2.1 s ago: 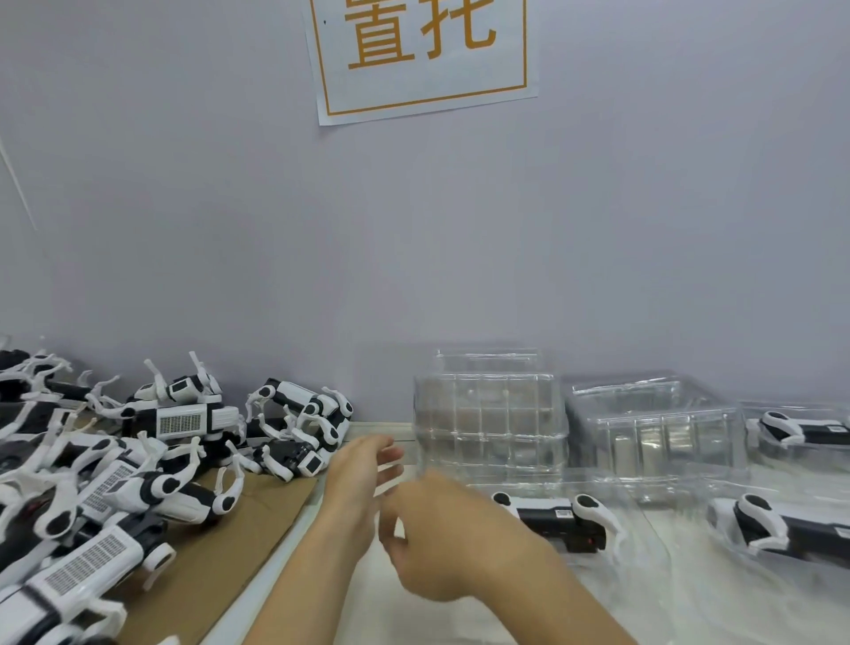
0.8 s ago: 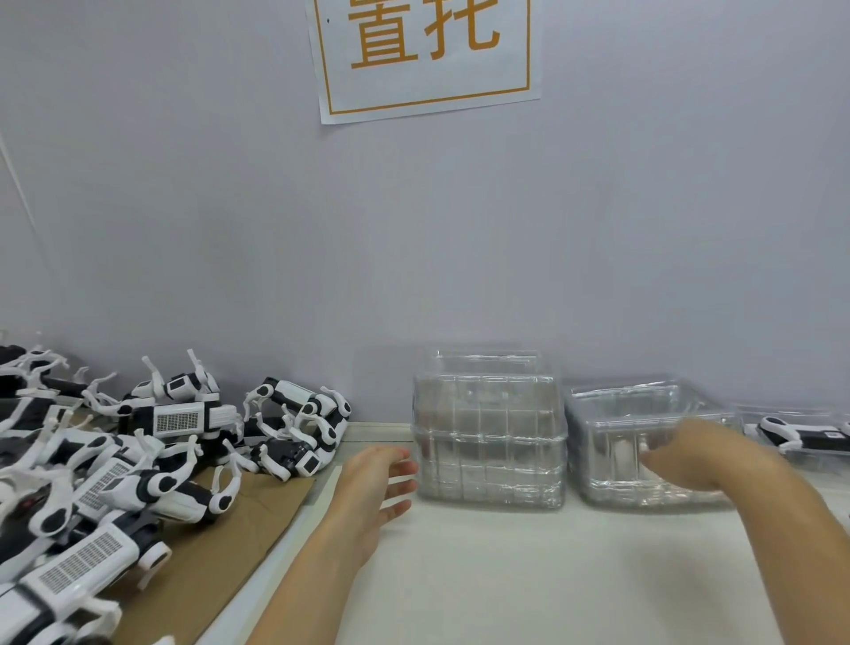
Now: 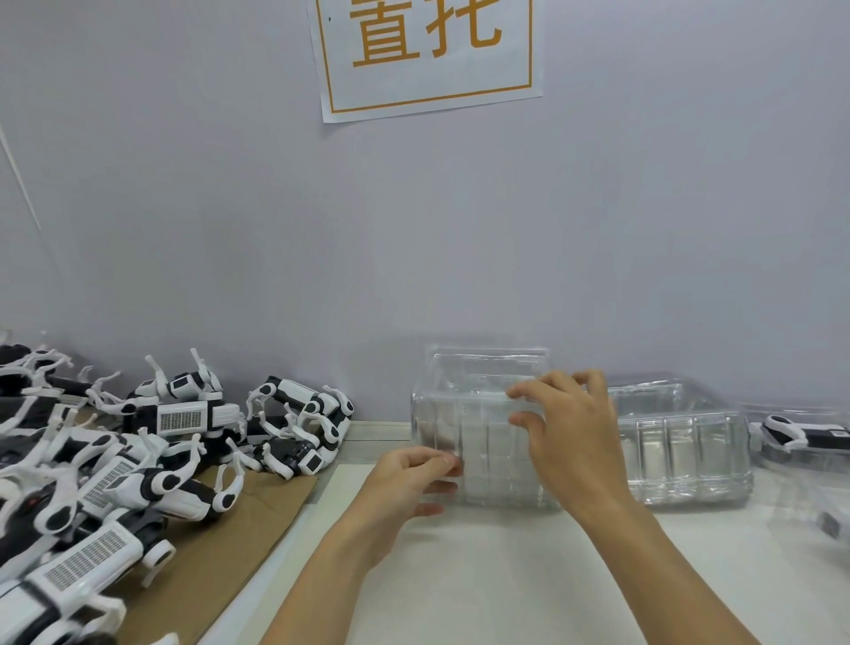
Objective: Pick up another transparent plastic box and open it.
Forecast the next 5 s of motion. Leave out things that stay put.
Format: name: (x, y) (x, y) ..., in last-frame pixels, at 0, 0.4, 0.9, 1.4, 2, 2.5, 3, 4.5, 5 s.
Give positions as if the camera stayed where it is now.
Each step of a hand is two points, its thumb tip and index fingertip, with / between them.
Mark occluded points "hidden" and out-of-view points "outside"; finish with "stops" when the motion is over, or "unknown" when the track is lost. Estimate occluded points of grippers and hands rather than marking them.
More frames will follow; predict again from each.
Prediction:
transparent plastic box: (485, 403) (487, 332) (421, 338) (513, 324) (665, 258) (618, 252) (487, 302) (490, 554) (490, 554)
transparent plastic box: (485, 410) (484, 338) (417, 342) (412, 347) (435, 328) (493, 386) stops
left hand: (452, 455)/(462, 462) (462, 450)/(462, 443) (438, 381)/(440, 375) (419, 378)/(420, 375) (441, 352)/(443, 332) (494, 407)/(503, 440) (402, 316)/(408, 310) (267, 466)/(236, 469) (231, 463)/(228, 462)
right hand: (514, 411)/(508, 396) (538, 360)/(532, 344) (469, 379)/(468, 368) (555, 347)/(556, 341) (688, 313)/(669, 307) (646, 306)/(626, 302) (579, 332)/(543, 351) (501, 554)/(488, 537) (501, 520)/(491, 512)

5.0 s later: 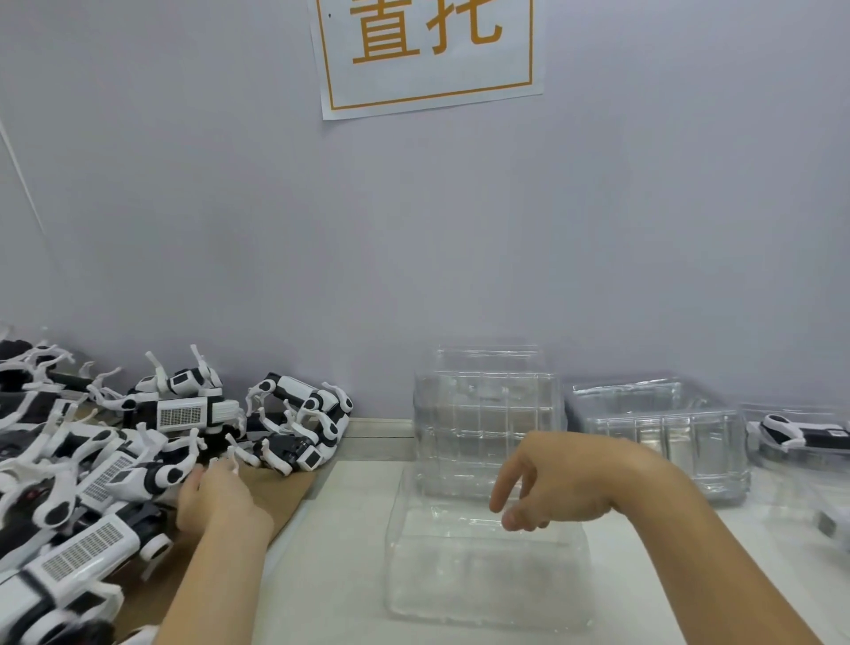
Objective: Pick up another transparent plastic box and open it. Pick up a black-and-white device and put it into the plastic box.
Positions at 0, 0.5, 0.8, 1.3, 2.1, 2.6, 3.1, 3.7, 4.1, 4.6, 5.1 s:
black-and-white robot dog device: (190, 485) (199, 463) (240, 414) (456, 354) (452, 388) (494, 417) (465, 470) (465, 487) (464, 490) (468, 502) (469, 513)
left hand: (231, 459)/(227, 458) (230, 466)/(220, 466) (277, 423)/(271, 410) (458, 397)/(466, 364) (422, 342)/(439, 354) (411, 437)/(432, 442) (421, 476)/(445, 473) (426, 462)/(446, 467) (425, 468)/(438, 467) (425, 488)/(438, 468) (427, 500)/(439, 469)
right hand: (497, 517)/(487, 509) (485, 511)/(473, 502) (456, 440)/(443, 435) (477, 371)/(465, 343) (443, 416)/(451, 378) (486, 432)/(480, 410) (457, 474)/(459, 466) (445, 499)/(451, 486) (445, 504)/(446, 484) (453, 505)/(444, 482) (449, 514)/(438, 485)

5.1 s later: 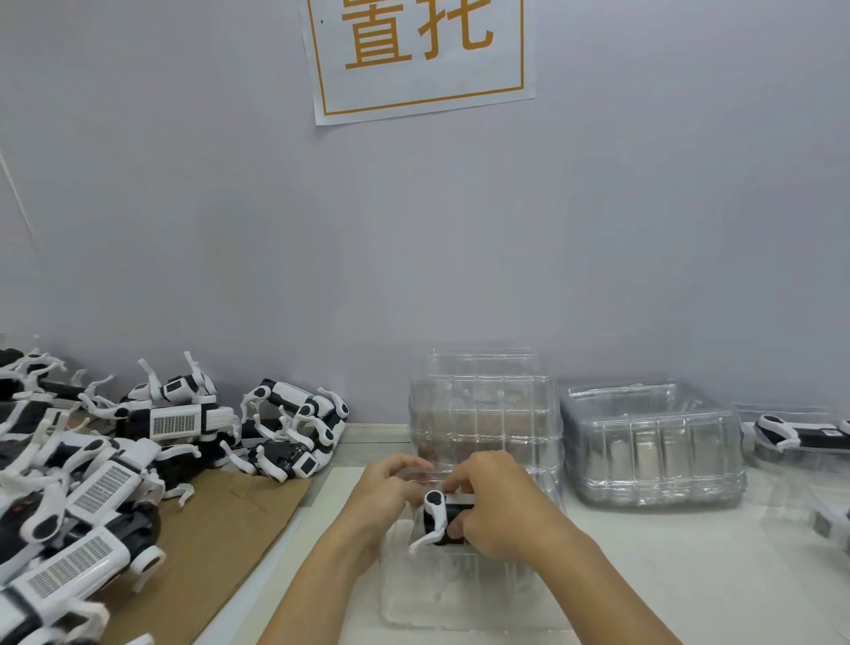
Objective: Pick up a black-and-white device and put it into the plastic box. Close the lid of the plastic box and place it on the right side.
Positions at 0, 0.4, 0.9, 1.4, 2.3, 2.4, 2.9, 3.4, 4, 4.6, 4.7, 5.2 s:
transparent plastic box: (478, 551) (476, 553) (478, 553) (481, 548) (483, 549) (482, 549) (474, 551) (472, 549) (481, 393) (476, 367) (467, 361) (470, 348)
black-and-white robot dog device: (465, 519) (463, 522) (472, 522) (483, 523) (482, 524) (481, 524) (474, 527) (475, 525) (480, 380) (480, 352) (468, 349) (461, 333)
left hand: (424, 506)/(436, 474) (419, 505)/(435, 476) (410, 512)/(433, 479) (492, 481)/(501, 465) (496, 480)/(499, 469) (482, 482)/(484, 471) (501, 562)/(490, 509) (506, 583)/(491, 506) (517, 469)/(498, 361) (529, 442)/(485, 346) (523, 426)/(474, 343) (513, 420)/(470, 346)
right hand: (445, 519)/(434, 490) (422, 515)/(410, 503) (450, 485)/(431, 483) (527, 478)/(546, 472) (524, 483)/(541, 471) (526, 480)/(541, 470) (521, 487)/(533, 470) (519, 475)/(531, 467) (499, 358)/(518, 308) (534, 317)/(542, 276) (556, 306)/(551, 270) (519, 326)/(532, 274)

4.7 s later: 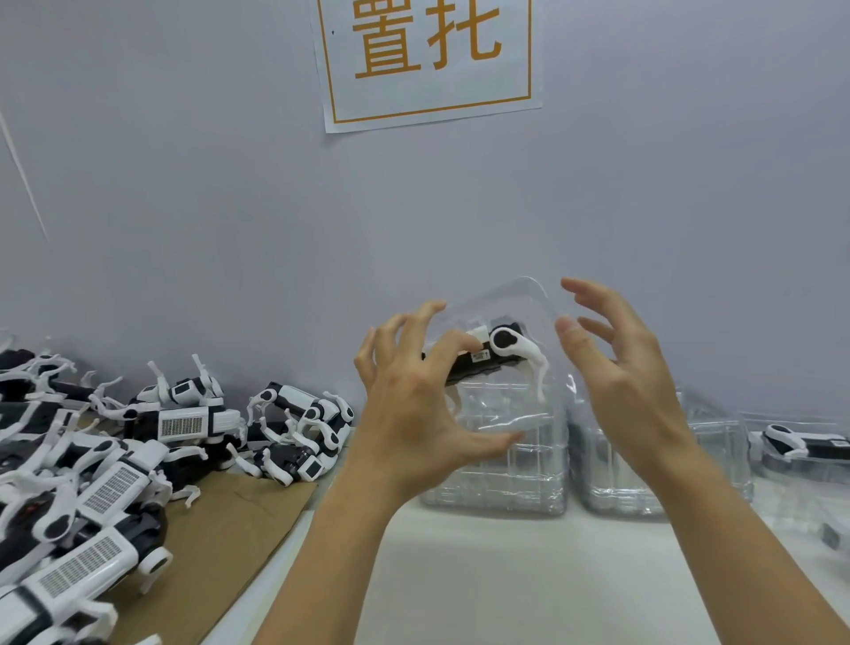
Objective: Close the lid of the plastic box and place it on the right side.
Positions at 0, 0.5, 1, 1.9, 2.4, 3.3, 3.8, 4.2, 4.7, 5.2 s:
transparent plastic box: (475, 370) (479, 356) (477, 352) (475, 361) (389, 348) (407, 357) (447, 394) (462, 403) (473, 393) (465, 400)
black-and-white robot dog device: (475, 356) (468, 340) (472, 339) (456, 360) (402, 335) (424, 352) (466, 384) (482, 389) (488, 381) (481, 386)
left hand: (529, 434)/(481, 350) (519, 428)/(477, 353) (515, 429)/(479, 356) (468, 370)/(445, 340) (330, 322)/(422, 329) (348, 328)/(419, 345) (397, 350)/(448, 361) (410, 357)/(457, 369) (448, 380)/(483, 367) (433, 378)/(467, 370)
right hand: (563, 315)/(558, 279) (526, 335)/(539, 282) (524, 347)/(554, 273) (614, 274)/(560, 265) (443, 394)/(434, 371) (460, 369)/(459, 380) (474, 344)/(478, 317) (499, 350)/(491, 336) (502, 335)/(506, 337) (496, 347)/(501, 341)

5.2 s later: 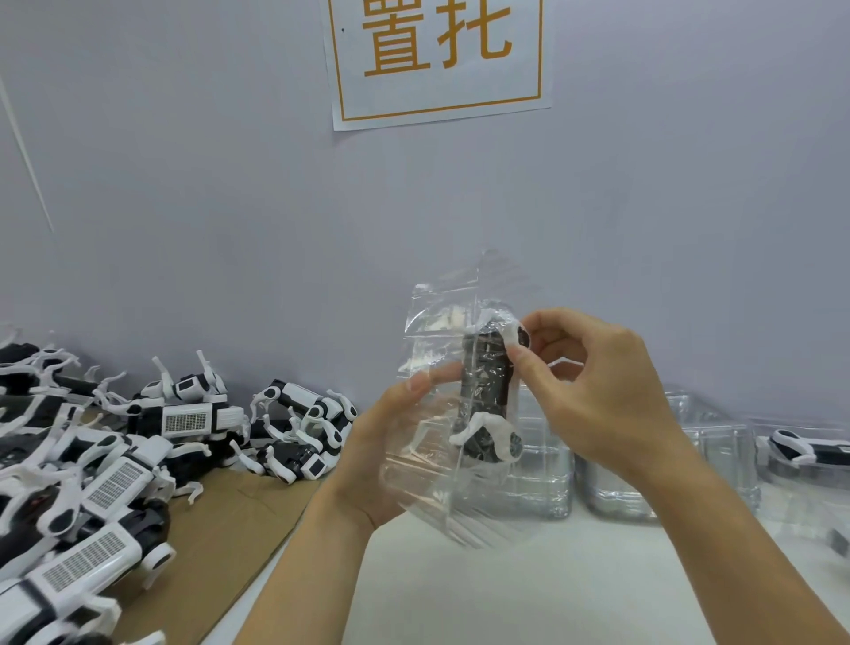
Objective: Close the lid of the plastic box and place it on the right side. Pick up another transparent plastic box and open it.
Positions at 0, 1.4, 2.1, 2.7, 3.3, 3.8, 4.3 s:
transparent plastic box: (473, 399) (506, 556) (499, 555) (506, 560) (736, 568) (799, 573) (830, 560)
black-and-white robot dog device: (489, 386) (508, 528) (493, 529) (503, 531) (747, 557) (819, 563) (838, 555)
left hand: (443, 376)/(474, 369) (530, 567)/(515, 467) (436, 477)/(456, 489) (433, 472)/(444, 489) (486, 493)/(497, 522) (453, 489)/(467, 507) (429, 477)/(444, 488)
right hand: (505, 347)/(510, 340) (538, 422)/(525, 428) (441, 537)/(437, 495) (478, 462)/(467, 452) (479, 445)/(466, 449) (564, 516)/(594, 507) (561, 410)/(570, 414)

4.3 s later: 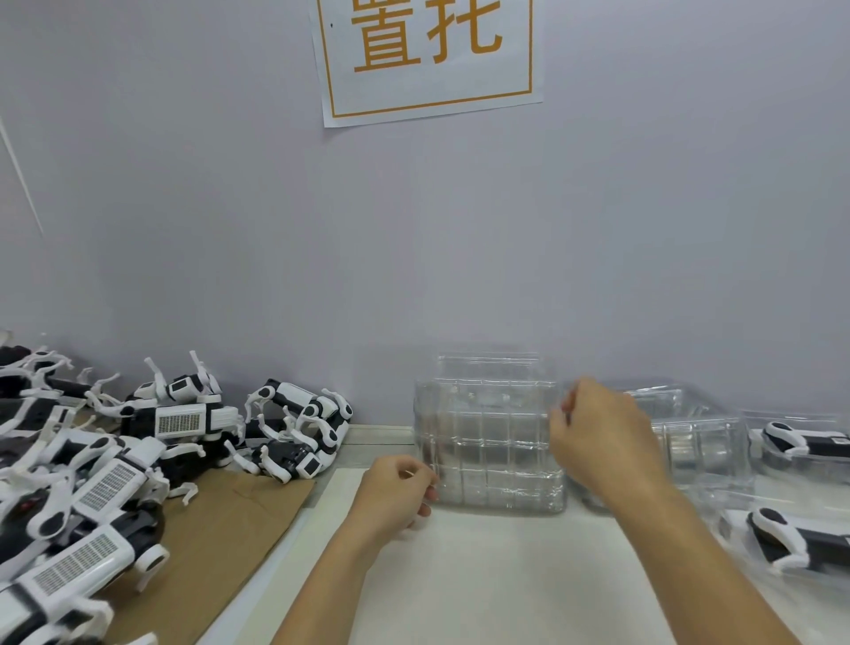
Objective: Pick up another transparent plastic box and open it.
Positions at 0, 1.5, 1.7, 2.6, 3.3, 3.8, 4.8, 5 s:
transparent plastic box: (490, 398) (431, 363) (439, 362) (623, 309) (628, 304) (480, 322) (474, 562) (474, 562)
transparent plastic box: hidden (428, 367) (437, 367) (377, 322) (466, 358) (470, 377) stops
black-and-white robot dog device: (290, 457) (290, 457) (290, 457) (290, 457) (290, 457) (298, 457) (309, 468) (322, 463)
left hand: (423, 474)/(439, 484) (454, 389)/(464, 388) (465, 391)/(469, 390) (375, 346)/(372, 312) (473, 412)/(486, 431) (335, 408)/(344, 411) (297, 414)/(295, 410) (303, 396)/(294, 393)
right hand: (554, 405)/(564, 409) (492, 380)/(479, 373) (504, 380)/(491, 375) (645, 342)/(635, 337) (659, 336)/(649, 330) (549, 326)/(547, 328) (492, 583)/(487, 546) (473, 523)/(466, 492)

